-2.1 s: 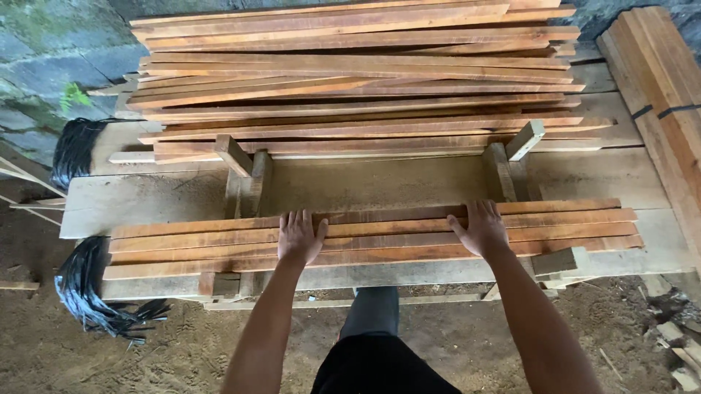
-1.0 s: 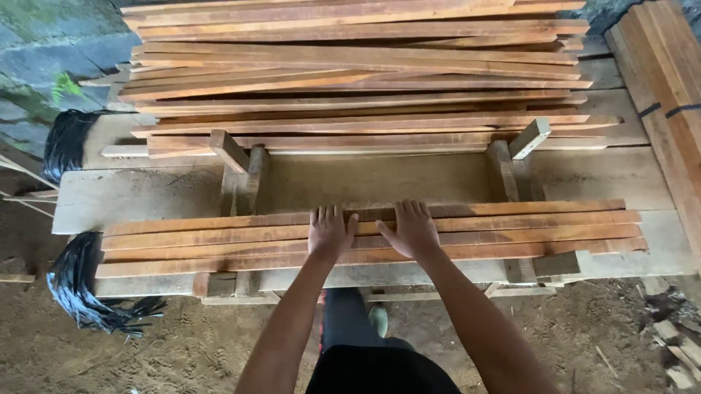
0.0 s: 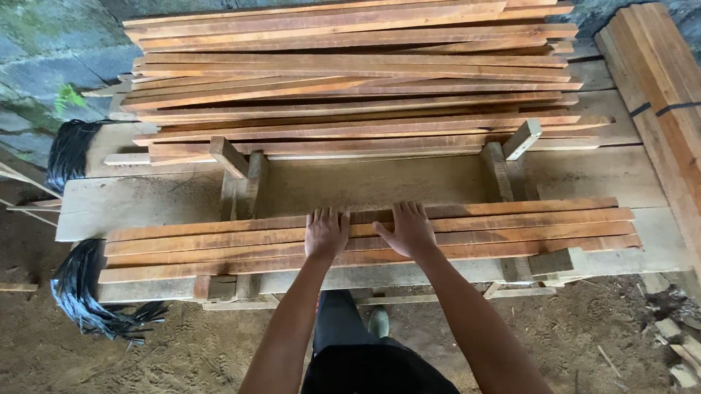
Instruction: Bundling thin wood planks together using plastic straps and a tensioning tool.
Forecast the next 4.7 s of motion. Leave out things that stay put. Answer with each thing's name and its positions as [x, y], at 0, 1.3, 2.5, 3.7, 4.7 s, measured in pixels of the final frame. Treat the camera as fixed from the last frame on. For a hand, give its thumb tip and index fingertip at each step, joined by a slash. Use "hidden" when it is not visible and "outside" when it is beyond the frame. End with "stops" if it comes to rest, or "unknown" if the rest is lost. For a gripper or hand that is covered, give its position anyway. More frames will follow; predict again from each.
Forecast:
bundle of thin wood planks: [370, 238] [358, 238] [357, 237] [316, 245] [313, 248]
left hand: [347, 214]/[334, 213] [299, 224]/[292, 218] [297, 221]/[291, 217] [195, 234]/[183, 213] [194, 279]/[185, 246]
right hand: [375, 226]/[397, 205] [437, 212]/[455, 210] [323, 230]/[350, 208] [305, 229]/[326, 212] [264, 228]/[279, 220]

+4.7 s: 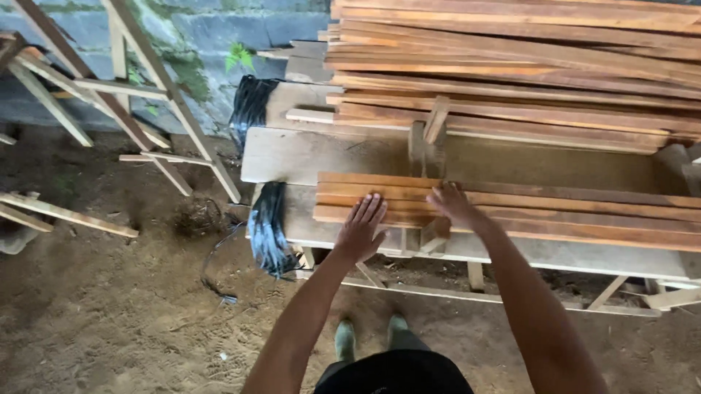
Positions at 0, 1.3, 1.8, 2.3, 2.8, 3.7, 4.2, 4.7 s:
black plastic strap: hidden [269, 223] [268, 180] [346, 197] [343, 183] [356, 162] [449, 177] [509, 189]
left hand: [387, 233]/[384, 201] [267, 206]/[265, 208] [267, 178]/[268, 178] [338, 216]/[337, 212] [338, 206]/[345, 186] [320, 150]/[336, 150] [378, 158]/[389, 158] [415, 173]/[422, 171]
right hand: [429, 200]/[436, 196] [409, 200]/[420, 196] [406, 202]/[419, 197] [356, 191]/[353, 181] [361, 201]/[355, 204] [437, 196]/[431, 195] [556, 207]/[554, 205] [626, 210]/[623, 205]

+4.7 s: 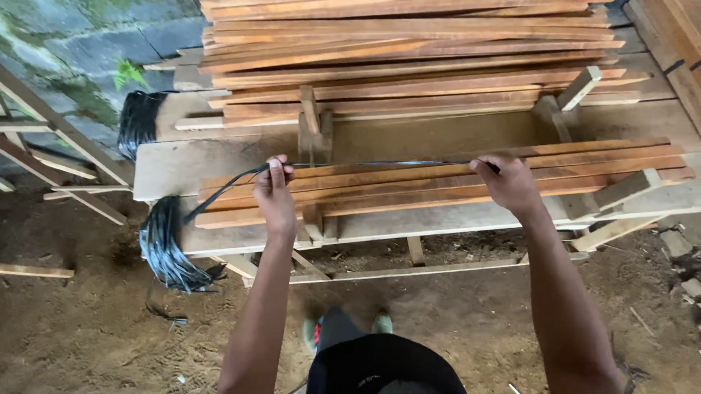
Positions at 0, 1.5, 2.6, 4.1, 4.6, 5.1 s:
black plastic strap: [367, 164] [392, 145] [406, 151] [375, 173] [380, 171] [376, 181]
left hand: [273, 163]/[285, 160] [334, 143]/[343, 143] [370, 231]/[374, 241] [366, 233]/[371, 242] [358, 227]/[360, 227] [350, 211]/[357, 211]
right hand: [473, 167]/[473, 163] [399, 143]/[400, 143] [413, 148]/[413, 150] [376, 170]/[383, 171] [373, 166]/[374, 171] [379, 173]/[369, 170]

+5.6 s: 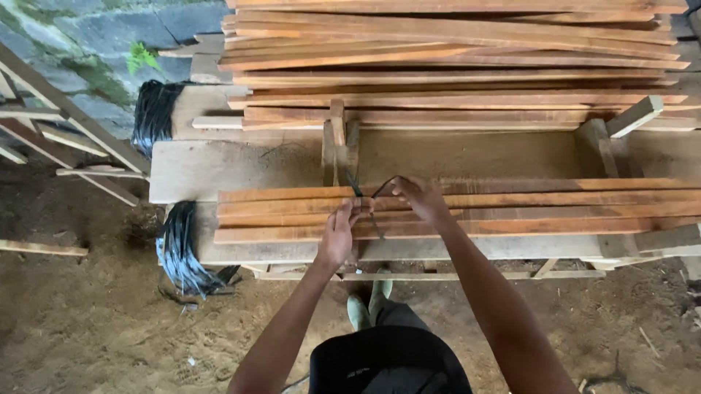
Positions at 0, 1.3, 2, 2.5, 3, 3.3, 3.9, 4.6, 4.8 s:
black plastic strap: [370, 202] [378, 188] [377, 193] [375, 199] [378, 194] [377, 194] [382, 197] stops
left hand: [348, 203]/[367, 206] [382, 176]/[377, 169] [384, 183]/[377, 171] [383, 173]/[377, 186] [371, 168]/[374, 179] [369, 169]/[370, 178] [377, 177]/[374, 178] [370, 183]/[366, 181] [371, 195]/[371, 185]
right hand: [399, 181]/[395, 182] [389, 169]/[384, 167] [396, 166]/[391, 167] [390, 176]/[386, 176] [389, 175]/[383, 168] [396, 170]/[390, 162] [388, 173]/[385, 170] [386, 171]/[386, 177] [385, 177]/[384, 175]

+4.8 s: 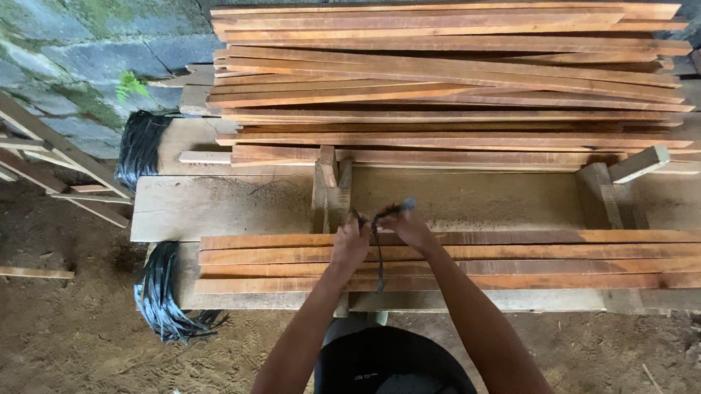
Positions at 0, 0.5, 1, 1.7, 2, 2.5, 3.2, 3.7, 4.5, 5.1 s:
black plastic strap: [378, 243] [373, 243] [374, 242] [364, 241] stops
left hand: [365, 235]/[365, 224] [362, 234]/[353, 226] [363, 220]/[358, 211] [360, 233]/[356, 224] [361, 230]/[356, 230] [366, 233]/[356, 233] [368, 231]/[359, 230] [367, 227]/[357, 230] [364, 246]/[365, 247] [357, 231]/[363, 235]
right hand: [379, 221]/[378, 218] [378, 215]/[381, 221] [379, 222]/[374, 216] [371, 223]/[374, 220] [373, 216]/[376, 216] [366, 223]/[366, 220] [366, 222]/[366, 224] [372, 220]/[373, 220] [371, 212]/[379, 219] [369, 208]/[367, 214]

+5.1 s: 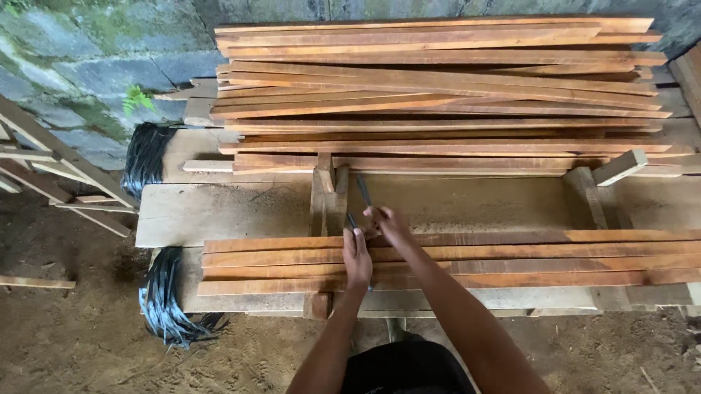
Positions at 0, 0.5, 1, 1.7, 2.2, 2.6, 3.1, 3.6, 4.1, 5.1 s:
black plastic strap: [367, 238] [374, 244] [377, 243] [374, 252] [369, 251] [374, 248] [377, 258] [370, 250] [369, 247] [372, 253]
left hand: [358, 230]/[364, 234] [357, 235]/[363, 243] [369, 248]/[376, 251] [365, 251]/[369, 257] [348, 246]/[354, 259] [361, 254]/[370, 255] [369, 259]/[374, 253] [353, 247]/[361, 257] [361, 250]/[368, 256] [360, 255]/[367, 261]
right hand: [369, 210]/[367, 215] [381, 192]/[374, 202] [371, 197]/[373, 199] [361, 200]/[364, 205] [364, 190]/[365, 203] [364, 190]/[367, 200] [362, 203]/[365, 208] [368, 192]/[372, 205] stops

